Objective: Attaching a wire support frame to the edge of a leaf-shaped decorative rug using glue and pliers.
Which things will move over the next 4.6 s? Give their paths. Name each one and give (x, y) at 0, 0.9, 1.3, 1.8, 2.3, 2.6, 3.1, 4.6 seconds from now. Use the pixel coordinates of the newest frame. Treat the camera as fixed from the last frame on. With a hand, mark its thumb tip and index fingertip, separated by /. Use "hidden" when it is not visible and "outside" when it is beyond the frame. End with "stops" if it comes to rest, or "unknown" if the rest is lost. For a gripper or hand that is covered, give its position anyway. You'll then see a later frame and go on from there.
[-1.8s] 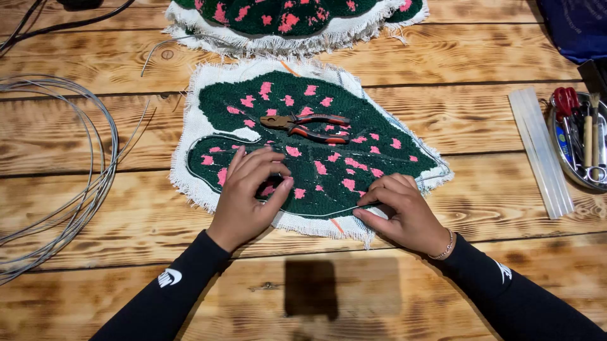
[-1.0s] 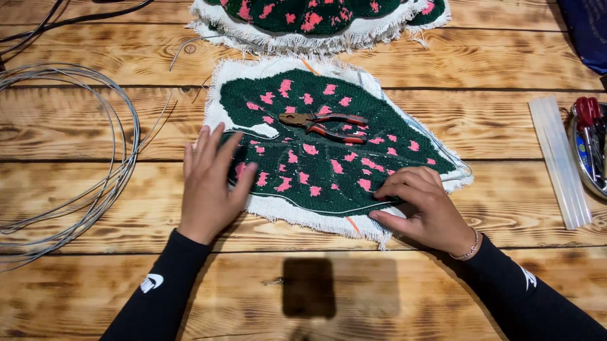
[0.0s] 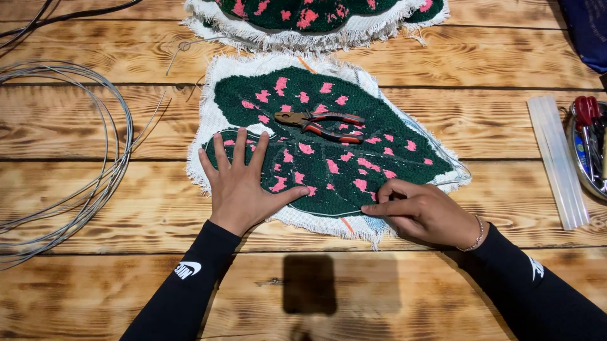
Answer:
bent wire frame: (360, 210) (368, 208) (373, 206) (374, 207) (369, 210) stops
left hand: (306, 196)/(264, 132) (303, 222)/(270, 136) (305, 221)/(270, 136) (305, 220)/(270, 136) (304, 220)/(270, 137) (303, 220)/(273, 136) (310, 208)/(275, 138) (351, 223)/(342, 213)
right hand: (388, 220)/(364, 213) (385, 223)/(375, 211) (386, 216)/(385, 203) (377, 223)/(383, 206) (374, 216)/(388, 209) (376, 216)/(388, 210) (371, 216)/(394, 208) (370, 216)/(394, 208)

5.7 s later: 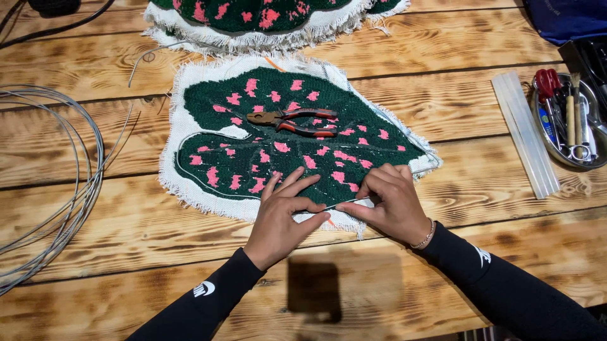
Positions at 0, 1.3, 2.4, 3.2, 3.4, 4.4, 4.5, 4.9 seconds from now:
bent wire frame: (334, 207) (379, 200) (399, 171) (394, 167) (396, 166) (421, 144) stops
left hand: (326, 218)/(320, 217) (358, 213)/(341, 198) (359, 211)/(369, 199) (357, 211)/(371, 202) (357, 208)/(369, 199) (358, 207)/(374, 195) stops
right hand: (340, 211)/(365, 201) (389, 201)/(396, 183) (402, 189)/(406, 179) (394, 187)/(403, 177) (397, 185)/(404, 167) (427, 160)/(419, 144) (427, 161)/(419, 149) (425, 162)/(418, 152)

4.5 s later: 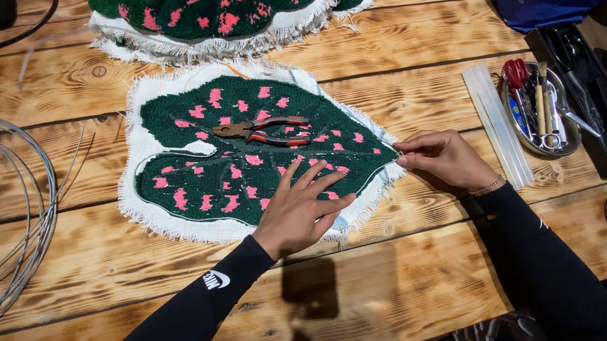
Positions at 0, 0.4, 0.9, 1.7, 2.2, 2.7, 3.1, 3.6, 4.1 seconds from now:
green and pink leaf-shaped rug: (263, 153) (263, 153) (263, 153) (263, 153) (263, 161) (254, 163) (258, 163) (246, 173) (246, 173)
bent wire frame: (384, 167) (385, 166) (378, 167) (382, 168) (341, 228) (341, 228) (341, 228) (364, 241) (321, 219)
left hand: (335, 216)/(352, 202) (336, 215)/(352, 201) (318, 190)/(330, 179) (305, 178)/(314, 170) (228, 188)/(201, 161) (130, 163)/(101, 156) (150, 160)/(144, 157) (216, 152)/(196, 132) (308, 195)/(316, 186)
right hand: (403, 162)/(395, 149) (401, 162)/(394, 152) (407, 158)/(396, 146) (413, 141)/(398, 141) (371, 136)/(361, 132) (319, 103)/(316, 90) (299, 116)/(297, 111) (309, 41)/(293, 43) (291, 42)/(272, 36)

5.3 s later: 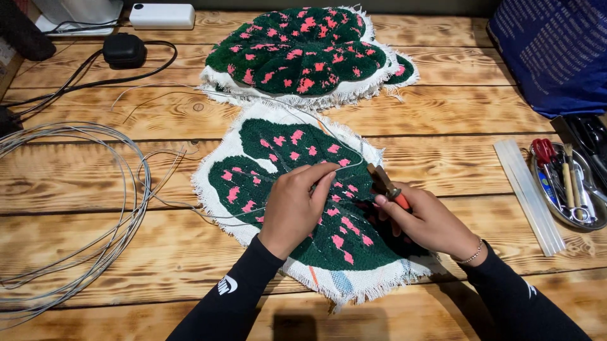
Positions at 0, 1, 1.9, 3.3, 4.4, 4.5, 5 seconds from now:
red and black pliers: (392, 192) (385, 196) (379, 203) (401, 210) (403, 224) (404, 220) (398, 188)
bent wire frame: (358, 163) (361, 175) (366, 184) (388, 188) (389, 208) (390, 204) (373, 178)
left hand: (333, 174)/(335, 167) (345, 183)/(355, 173) (346, 194)/(356, 186) (370, 197)/(379, 190) (368, 211)/(379, 200) (369, 207)/(380, 195) (333, 125)/(347, 121)
right hand: (377, 201)/(386, 216) (370, 202)/(369, 192) (366, 213)/(363, 199) (392, 220)/(386, 204) (398, 243)/(387, 260) (396, 239)/(389, 253) (379, 197)/(376, 187)

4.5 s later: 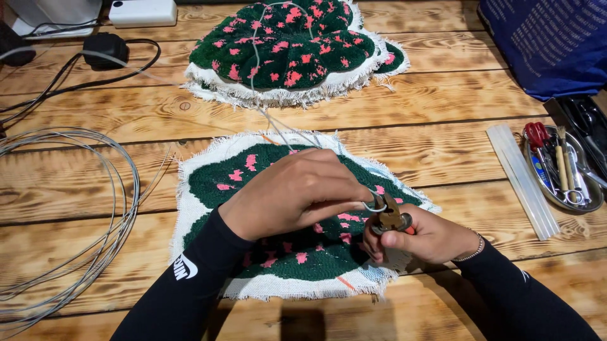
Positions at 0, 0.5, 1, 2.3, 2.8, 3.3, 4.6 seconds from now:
red and black pliers: (393, 222) (385, 186) (385, 184) (393, 198) (384, 207) (386, 199) (375, 202)
bent wire frame: (377, 207) (357, 178) (358, 176) (344, 177) (363, 172) (370, 177) (351, 194)
left hand: (356, 210)/(366, 198) (316, 125)/(331, 119) (341, 128)/(354, 146) (328, 142)/(340, 137) (337, 145)/(344, 141) (338, 138)/(349, 139) (330, 115)/(343, 133)
right hand: (385, 240)/(380, 253) (368, 196)/(365, 185) (372, 189)/(372, 182) (393, 207)/(384, 182) (372, 215)/(359, 229) (371, 202)/(373, 193) (370, 213)/(358, 195)

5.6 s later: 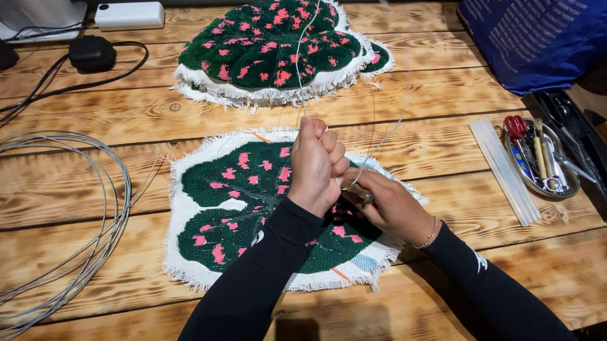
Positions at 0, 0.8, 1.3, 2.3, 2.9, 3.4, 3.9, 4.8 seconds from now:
red and black pliers: (362, 195) (361, 209) (361, 202) (371, 195) (398, 157) (403, 161) stops
bent wire frame: (345, 188) (344, 205) (338, 195) (318, 189) (302, 195) (318, 202) (357, 212) (357, 225)
left hand: (304, 117)/(321, 135) (339, 130)/(341, 152) (311, 112)/(317, 135) (268, 112)/(286, 136) (263, 122)/(276, 148) (257, 143)/(283, 158) (153, 138)/(167, 124) (181, 235)/(198, 218)
right hand: (363, 202)/(347, 180) (362, 218)/(343, 197) (346, 217)/(338, 208) (372, 200)/(361, 176) (386, 164)/(408, 156) (329, 158)/(323, 154) (376, 158)/(365, 165) (408, 133)/(393, 133)

